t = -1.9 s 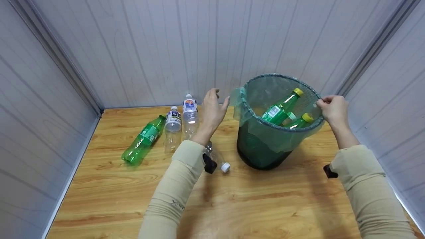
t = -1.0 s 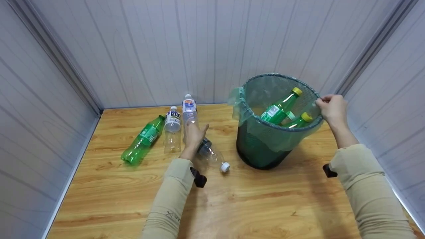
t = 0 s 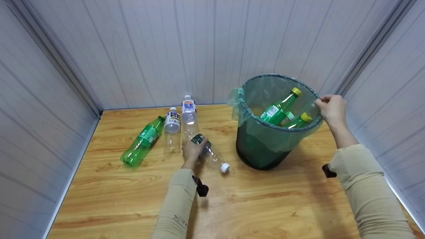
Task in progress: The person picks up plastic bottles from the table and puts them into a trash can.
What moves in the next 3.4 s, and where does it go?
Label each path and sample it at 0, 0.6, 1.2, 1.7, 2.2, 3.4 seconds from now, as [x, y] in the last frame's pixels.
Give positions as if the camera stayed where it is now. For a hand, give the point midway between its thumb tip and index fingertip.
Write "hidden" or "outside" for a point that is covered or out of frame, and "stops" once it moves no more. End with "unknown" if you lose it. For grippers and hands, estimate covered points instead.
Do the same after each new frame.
clear bottle with dark green label: [206, 147] [205, 147] [206, 144] [203, 132] [200, 118] [215, 72]
left hand: [195, 140] [198, 141] [198, 135] [193, 123] [191, 110] [207, 67]

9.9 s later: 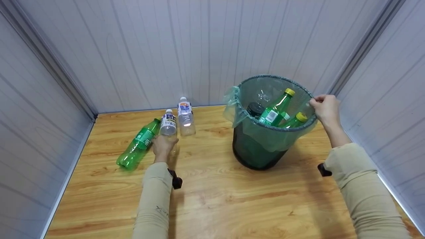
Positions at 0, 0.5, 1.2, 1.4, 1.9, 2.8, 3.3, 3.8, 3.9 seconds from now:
clear oolong tea bottle: [168, 129] [168, 129] [167, 128] [166, 127] [169, 117] [181, 97] [192, 86] [208, 69] [199, 70]
left hand: [169, 138] [168, 137] [168, 136] [167, 136] [169, 130] [178, 114] [189, 104] [204, 90] [205, 90]

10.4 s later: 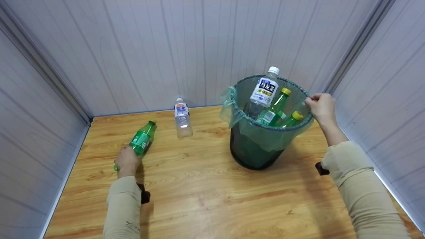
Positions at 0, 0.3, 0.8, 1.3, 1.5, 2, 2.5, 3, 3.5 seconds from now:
green soda bottle with yellow cap: [137, 145] [137, 144] [138, 138] [143, 129] [147, 125] [162, 115] [181, 105] [204, 89] [233, 68]
left hand: [131, 150] [131, 152] [135, 148] [141, 139] [145, 135] [160, 127] [178, 118] [200, 106] [229, 88]

